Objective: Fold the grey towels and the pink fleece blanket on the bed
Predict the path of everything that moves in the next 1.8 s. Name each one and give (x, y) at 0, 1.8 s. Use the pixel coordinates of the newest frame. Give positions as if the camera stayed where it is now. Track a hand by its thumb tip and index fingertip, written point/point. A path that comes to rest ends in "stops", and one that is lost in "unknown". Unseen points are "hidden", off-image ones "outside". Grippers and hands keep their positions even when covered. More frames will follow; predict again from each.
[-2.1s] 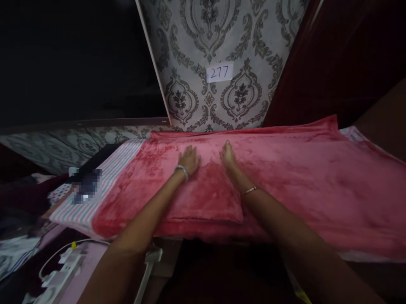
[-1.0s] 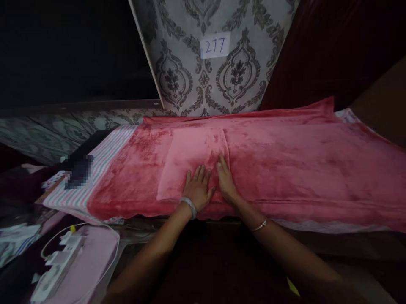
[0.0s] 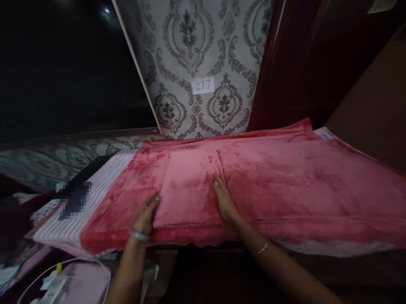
pink fleece blanket: (238, 184) (154, 168)
left hand: (162, 195)/(159, 193) (114, 193)/(112, 176)

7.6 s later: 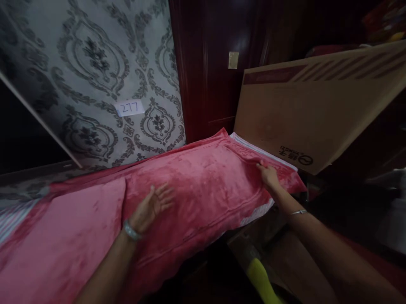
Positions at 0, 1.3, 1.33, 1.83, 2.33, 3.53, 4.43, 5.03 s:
pink fleece blanket: (149, 207) (146, 219) (146, 219) (143, 220) (149, 217) (147, 219) (146, 217) (144, 213)
left hand: (154, 183)/(167, 184) (152, 186)/(151, 177) (152, 188)/(151, 179) (150, 186)/(146, 178) (151, 187)/(145, 177) (156, 227)/(156, 218) (150, 249)/(143, 230) (147, 231)/(151, 219)
right hand: (252, 162)/(256, 167) (168, 246)/(151, 240) (168, 248)/(151, 242) (159, 251)/(144, 246) (190, 207)/(185, 198) (226, 218)/(217, 200) (216, 220)/(210, 213) (213, 217)/(209, 212)

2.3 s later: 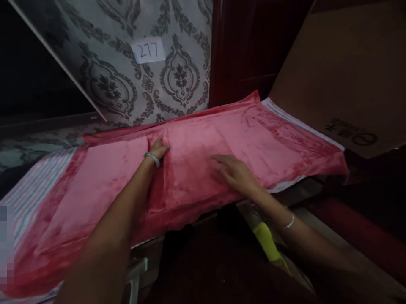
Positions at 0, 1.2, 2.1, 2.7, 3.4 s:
left hand: (170, 147)/(164, 136) (179, 181)/(178, 175) (174, 198)/(166, 183) (173, 183)/(174, 174) (176, 196)/(180, 193)
right hand: (214, 168)/(208, 160) (246, 184)/(239, 167) (239, 184)/(233, 177) (235, 181)/(230, 177) (243, 179)/(239, 178)

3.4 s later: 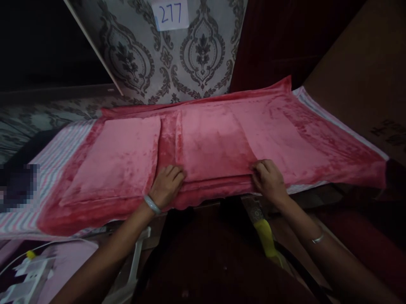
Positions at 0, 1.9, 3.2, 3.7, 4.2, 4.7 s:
right hand: (254, 172)/(249, 170) (203, 203)/(186, 183) (233, 169)/(230, 155) (244, 166)/(241, 154) (243, 162)/(244, 147) (225, 155)/(223, 140)

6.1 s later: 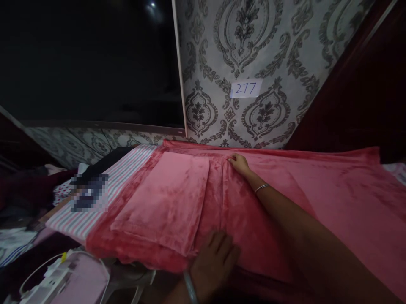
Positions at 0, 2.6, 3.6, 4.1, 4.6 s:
pink fleece blanket: (219, 207) (202, 207) (274, 214) (285, 216) (277, 216)
left hand: (232, 258)/(238, 247) (159, 233)/(141, 205) (227, 225)/(216, 207) (243, 249)/(221, 207) (231, 254)/(226, 220)
right hand: (229, 159)/(228, 161) (169, 154)/(170, 153) (305, 195)/(300, 184) (327, 220)/(328, 194) (320, 228)/(319, 210)

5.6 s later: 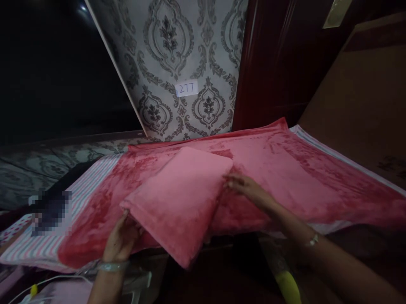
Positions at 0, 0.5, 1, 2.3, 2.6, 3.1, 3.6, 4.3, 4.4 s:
pink fleece blanket: (181, 198) (182, 201) (189, 171) (201, 188) stops
left hand: (134, 206)/(134, 208) (154, 219)/(130, 212) (140, 168)/(136, 159) (154, 204)/(151, 207) (172, 159)/(168, 149) (179, 162)/(174, 159) (178, 162)/(174, 159) (205, 222)/(208, 201) (204, 223)/(208, 202)

